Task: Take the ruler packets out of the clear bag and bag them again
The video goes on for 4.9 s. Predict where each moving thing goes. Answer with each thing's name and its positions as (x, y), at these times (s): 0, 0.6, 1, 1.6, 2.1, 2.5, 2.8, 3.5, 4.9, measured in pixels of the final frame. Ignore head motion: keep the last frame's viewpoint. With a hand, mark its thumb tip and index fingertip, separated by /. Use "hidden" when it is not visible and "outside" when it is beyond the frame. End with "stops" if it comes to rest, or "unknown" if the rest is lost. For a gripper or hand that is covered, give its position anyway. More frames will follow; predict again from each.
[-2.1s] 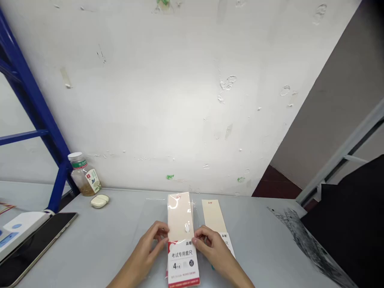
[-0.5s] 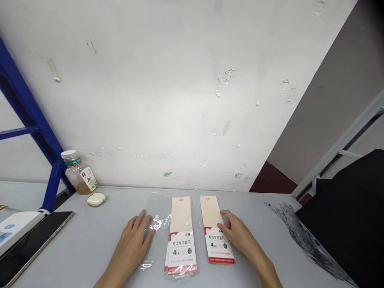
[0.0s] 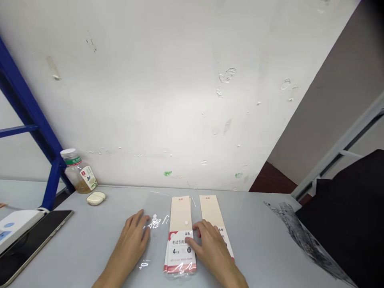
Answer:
red and cream ruler packet: (181, 234) (181, 230) (179, 230) (180, 229) (189, 221) (215, 220) (215, 226) (213, 215) (213, 215)
red and cream ruler packet: hidden hidden hidden hidden (177, 237) (177, 237) (177, 237) (181, 232) (178, 227)
clear plastic bag: (182, 237) (182, 232) (179, 232) (179, 232) (164, 226) (150, 229) (152, 230) (152, 211) (152, 211)
left hand: (146, 227)/(150, 221) (165, 238)/(173, 235) (168, 228)/(171, 221) (167, 229)/(171, 219) (155, 220)/(161, 214) (134, 220)/(144, 212) (130, 229)/(146, 217) (166, 248)/(175, 243) (164, 223)/(165, 220)
right hand: (191, 237)/(192, 235) (195, 238)/(192, 230) (187, 234)/(188, 233) (189, 231)/(193, 237) (200, 217)/(203, 227) (220, 218)/(225, 221) (221, 226)/(222, 222) (190, 239)/(188, 242) (189, 227)/(191, 233)

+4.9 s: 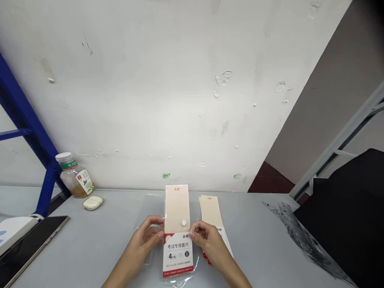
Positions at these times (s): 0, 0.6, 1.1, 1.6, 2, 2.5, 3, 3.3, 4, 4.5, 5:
red and cream ruler packet: (178, 230) (182, 231) (185, 231) (215, 226) (210, 225) (193, 225) stops
clear plastic bag: (178, 235) (171, 236) (157, 232) (149, 235) (154, 234) (166, 230) stops
left hand: (163, 227)/(164, 224) (161, 228)/(165, 222) (154, 220)/(155, 213) (137, 222)/(137, 217) (147, 224)/(144, 218) (158, 236)/(158, 221) (155, 239)/(158, 223) (158, 253)/(161, 224) (158, 251)/(161, 225) (158, 246)/(161, 222) (158, 247)/(160, 223)
right hand: (189, 231)/(191, 237) (191, 224)/(193, 235) (195, 223)/(199, 214) (227, 218)/(226, 211) (219, 220)/(217, 215) (206, 223)/(204, 213) (203, 230)/(203, 212) (194, 255)/(197, 222) (191, 266)/(195, 223) (197, 247)/(200, 219) (197, 247)/(200, 220)

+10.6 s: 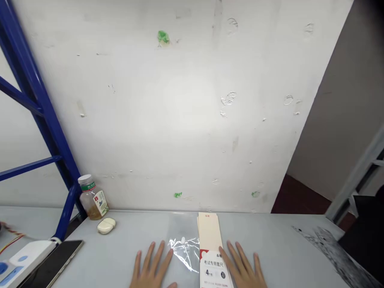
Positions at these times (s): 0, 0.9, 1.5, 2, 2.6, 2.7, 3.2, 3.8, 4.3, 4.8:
red and cream ruler packet: hidden hidden (217, 249) (217, 249) (217, 249) (217, 249) (217, 249) (217, 249) (221, 264) (224, 260)
red and cream ruler packet: (211, 251) (217, 253) (211, 283) (206, 282) (189, 284) (190, 285) (181, 279) (157, 250) (146, 251) (146, 251)
clear plastic bag: hidden hidden hidden hidden hidden hidden hidden (180, 260) (183, 260) (183, 274)
clear plastic bag: (183, 250) (184, 261) (183, 274) (181, 278) (187, 278) (187, 278) (182, 278) (158, 253) (146, 253) (146, 253)

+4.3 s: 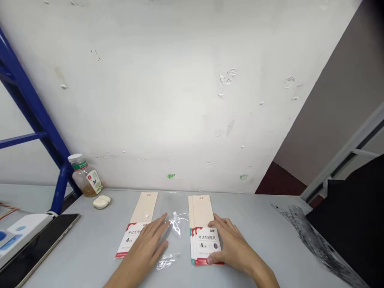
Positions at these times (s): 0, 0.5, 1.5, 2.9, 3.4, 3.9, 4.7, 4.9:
red and cream ruler packet: hidden hidden hidden hidden (201, 225) (201, 225) (206, 230) (207, 230)
red and cream ruler packet: (205, 228) (207, 225) (193, 249) (175, 244) (145, 225) (143, 219) (139, 223) (139, 223)
clear plastic bag: hidden hidden hidden hidden (170, 229) (170, 229) (173, 241) (172, 243)
clear plastic bag: (173, 230) (173, 240) (173, 247) (176, 241) (146, 227) (145, 221) (139, 226) (139, 226)
left hand: (165, 240)/(172, 223) (169, 239)/(177, 233) (172, 237)/(176, 243) (171, 236)/(174, 233) (140, 215)/(137, 210) (140, 221)/(140, 214) (172, 236)/(176, 227) (172, 236)/(177, 234)
right hand: (211, 262)/(209, 230) (213, 229)/(214, 219) (200, 248)/(197, 221) (188, 247)/(186, 220) (198, 230)/(195, 222) (204, 244)/(206, 222) (213, 234)/(211, 216) (212, 228)/(213, 207)

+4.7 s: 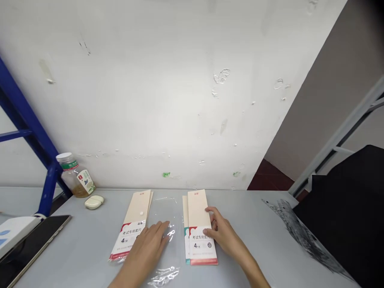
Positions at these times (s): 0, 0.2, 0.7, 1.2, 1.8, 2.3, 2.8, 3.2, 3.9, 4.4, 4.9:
red and cream ruler packet: (200, 227) (201, 227) (194, 249) (187, 247) (182, 240) (178, 239) (175, 239) (164, 230) (138, 220) (134, 223) (134, 223)
teal and cream ruler packet: (187, 232) (187, 232) (187, 232) (187, 232) (187, 232) (187, 232) (187, 232) (187, 232) (198, 227) (203, 230) (203, 228)
clear plastic bag: (167, 239) (167, 241) (165, 243) (167, 249) (168, 242) (173, 240) (175, 240) (165, 233) (139, 222) (134, 225) (134, 225)
clear plastic bag: hidden hidden hidden hidden hidden hidden hidden hidden (163, 239) (167, 240) (170, 242)
left hand: (167, 234)/(171, 226) (166, 234)/(172, 232) (165, 232)/(169, 239) (173, 236)/(176, 245) (168, 229)/(168, 221) (173, 235)/(173, 218) (171, 228)/(166, 207) (162, 224)/(155, 202) (136, 219)/(134, 208) (167, 239)/(175, 228) (166, 235)/(168, 242)
right hand: (207, 230)/(205, 213) (206, 225)/(208, 204) (198, 237)/(197, 223) (194, 238)/(192, 222) (191, 235)/(192, 217) (188, 232)/(189, 216) (187, 233)/(189, 216) (185, 233)/(185, 217) (201, 229)/(198, 220) (208, 236)/(209, 231) (206, 223)/(206, 210)

